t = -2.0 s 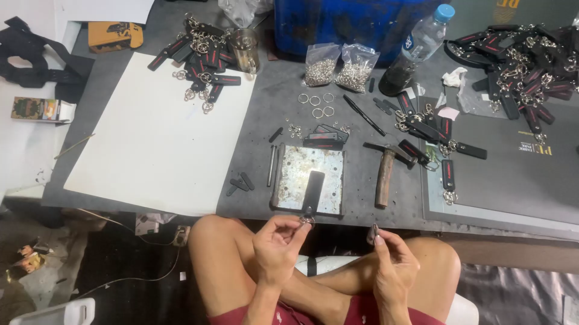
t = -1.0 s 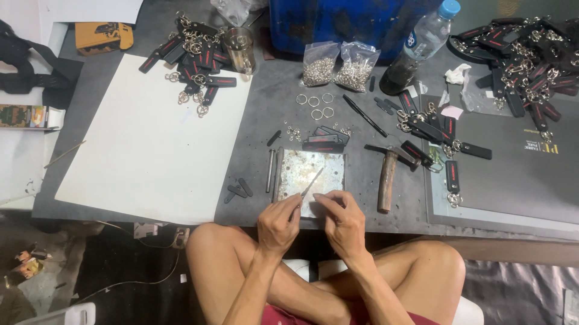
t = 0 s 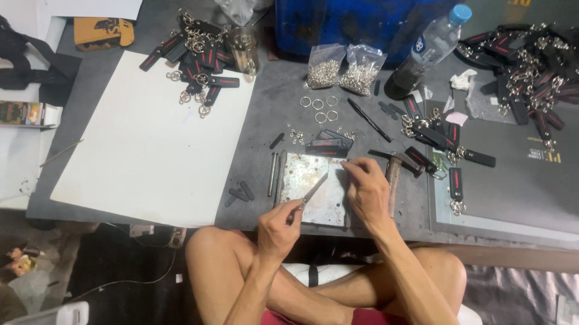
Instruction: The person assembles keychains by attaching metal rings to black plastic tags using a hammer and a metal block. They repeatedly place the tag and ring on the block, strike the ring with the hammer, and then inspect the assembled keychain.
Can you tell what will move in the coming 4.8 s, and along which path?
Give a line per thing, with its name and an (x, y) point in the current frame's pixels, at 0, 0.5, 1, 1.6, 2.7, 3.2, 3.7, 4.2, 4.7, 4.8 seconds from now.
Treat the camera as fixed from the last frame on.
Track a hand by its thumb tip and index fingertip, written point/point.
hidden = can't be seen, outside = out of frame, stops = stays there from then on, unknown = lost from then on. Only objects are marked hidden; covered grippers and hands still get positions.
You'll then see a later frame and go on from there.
black keychain tag with metal rings: (313, 190) (317, 197) (314, 193) (316, 192) (305, 197) (309, 192) (309, 190) (321, 198) (332, 220) (329, 223)
small folded gray sanding piece: (344, 163) (321, 201) (311, 201) (320, 190) hidden (322, 175) (321, 176) (359, 195) (340, 226) (338, 230)
left hand: (301, 207)/(304, 202) (304, 222)/(304, 214) (310, 219)/(300, 213) (304, 205)/(299, 187) (307, 199)/(278, 168) (307, 197)/(282, 170) (306, 196)/(282, 169) (317, 207)/(308, 190) (328, 238)/(329, 217) (329, 235)/(329, 214)
right hand: (355, 172)/(343, 168) (334, 213)/(323, 201) (323, 212)/(312, 200) (331, 198)/(319, 191) (311, 189)/(309, 189) (336, 174)/(322, 174) (331, 176)/(320, 173) (362, 200)/(361, 195) (344, 230)/(342, 221) (340, 235)/(336, 229)

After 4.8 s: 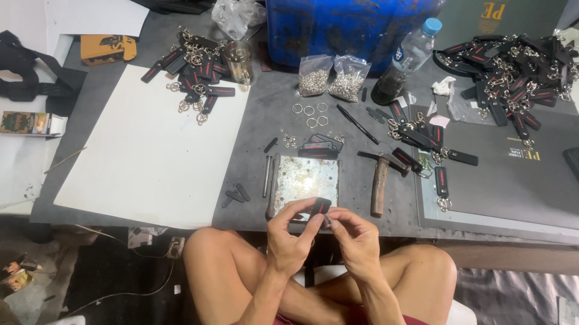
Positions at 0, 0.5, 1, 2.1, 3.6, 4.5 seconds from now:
black keychain tag with metal rings: (318, 209) (310, 223) (300, 220) (277, 214) (282, 207) (313, 247)
small folded gray sanding piece: (328, 220) (344, 214) (328, 210) (293, 226) (293, 220) (328, 230)
left hand: (318, 220)/(318, 202) (316, 228)/(300, 204) (302, 226)/(282, 207) (273, 218)/(251, 198) (283, 215)/(295, 211) (302, 251)/(315, 241)
right hand: (330, 224)/(327, 219) (350, 221)/(347, 210) (344, 219)/(331, 211) (308, 239)/(293, 229) (306, 233)/(297, 219) (337, 236)/(333, 225)

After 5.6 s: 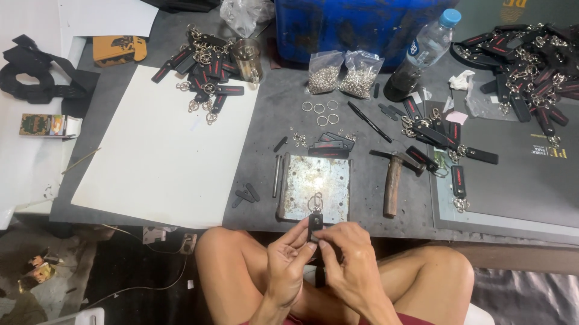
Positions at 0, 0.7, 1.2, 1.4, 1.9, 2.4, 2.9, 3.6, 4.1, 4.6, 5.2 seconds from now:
black keychain tag with metal rings: (315, 224) (312, 222) (301, 218) (296, 221) (291, 220) (290, 222) (248, 193) (218, 88) stops
black keychain tag with metal rings: (423, 160) (423, 160) (423, 160) (423, 160) (423, 160) (423, 160) (423, 160) (423, 160) (423, 164) (394, 171) (318, 202)
small folded gray sanding piece: (316, 237) (313, 232) (307, 239) (329, 260) (346, 260) (344, 261) (349, 262) (368, 248) (375, 258) (417, 263) (395, 252)
left hand: (314, 249)/(311, 218) (311, 248)/(308, 216) (302, 248)/(295, 210) (296, 243)/(289, 209) (293, 247)/(284, 209) (293, 247)/(285, 209) (253, 198)/(244, 184) (281, 158)/(285, 151) (408, 155)/(411, 152) (391, 158)/(401, 139) (328, 185)/(330, 177)
right hand: (324, 248)/(316, 239) (322, 243)/(314, 233) (314, 251)/(306, 242) (335, 268)/(328, 262) (356, 267)/(349, 260) (355, 270)/(348, 262) (358, 267)/(355, 259) (376, 255)/(375, 245) (379, 269)/(379, 259) (418, 270)/(422, 260) (399, 262)/(398, 253)

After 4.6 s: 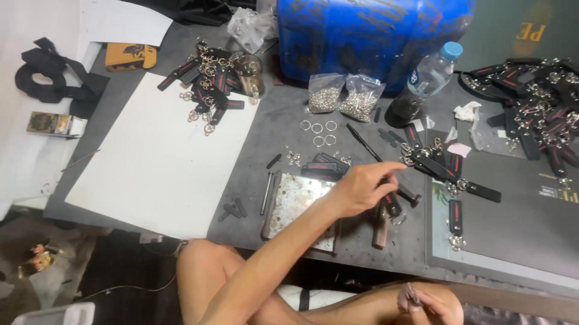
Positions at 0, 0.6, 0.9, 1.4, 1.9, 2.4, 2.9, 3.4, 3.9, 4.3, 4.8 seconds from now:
black keychain tag with metal rings: (392, 204) (311, 226) (317, 221) (313, 217) (311, 213) (310, 211) (309, 214) stops
small folded gray sanding piece: (412, 296) (389, 283) (356, 250) (316, 226) (316, 224) (310, 223) (322, 206) (326, 205) (325, 211) (320, 205) (330, 206)
left hand: (392, 187)/(404, 168) (325, 207)/(327, 198) (321, 248)/(307, 236) (314, 243)/(310, 238) (313, 240)/(310, 235) stops
right hand: (413, 304)/(418, 295) (392, 294)/(392, 285) (361, 258)/(361, 252) (321, 239)/(314, 228) (323, 235)/(315, 221) (317, 232)/(309, 219) (332, 210)/(322, 203) (333, 207)/(326, 201) (329, 215)/(323, 208) (326, 206)/(322, 201) (340, 211)/(332, 202)

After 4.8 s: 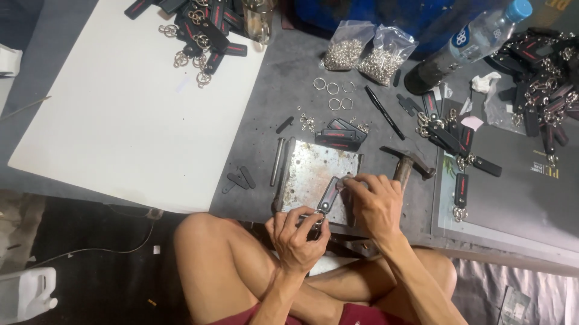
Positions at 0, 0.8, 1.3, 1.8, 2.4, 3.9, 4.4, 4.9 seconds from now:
small folded gray sanding piece: (343, 181) (335, 199) (333, 198) (341, 193) (333, 202) (347, 187) (336, 189) (322, 198)
left hand: (322, 218)/(321, 217) (323, 220)/(322, 218) (321, 221)/(318, 212) (323, 213)/(319, 206) (323, 212)/(320, 205) (324, 211)/(320, 206) (323, 211)/(321, 205) (327, 213)/(295, 188)
right hand: (353, 188)/(346, 178) (338, 209)/(336, 201) (335, 206)/(335, 197) (342, 202)/(342, 191) (333, 206)/(333, 198) (352, 191)/(348, 182) (339, 193)/(337, 187) (340, 201)/(324, 192)

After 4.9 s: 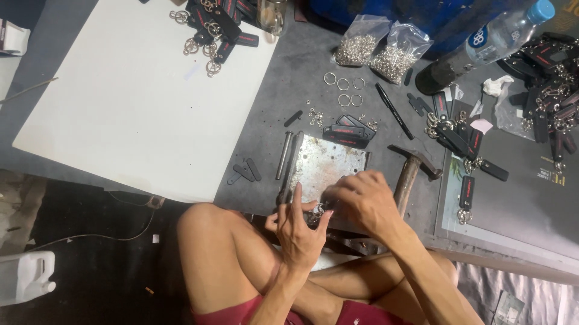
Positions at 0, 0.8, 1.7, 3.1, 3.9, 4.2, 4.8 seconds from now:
small folded gray sanding piece: (325, 196) (324, 210) (337, 203) (339, 185) (332, 197) (331, 193) (339, 195)
left hand: (329, 211)/(299, 184) (328, 208)/(319, 218) stops
right hand: (342, 199)/(327, 189) (329, 209)/(323, 208) (345, 205)/(336, 204) (347, 187)/(341, 188) (339, 197)/(332, 197) (341, 195)/(331, 195) (345, 199)/(336, 196)

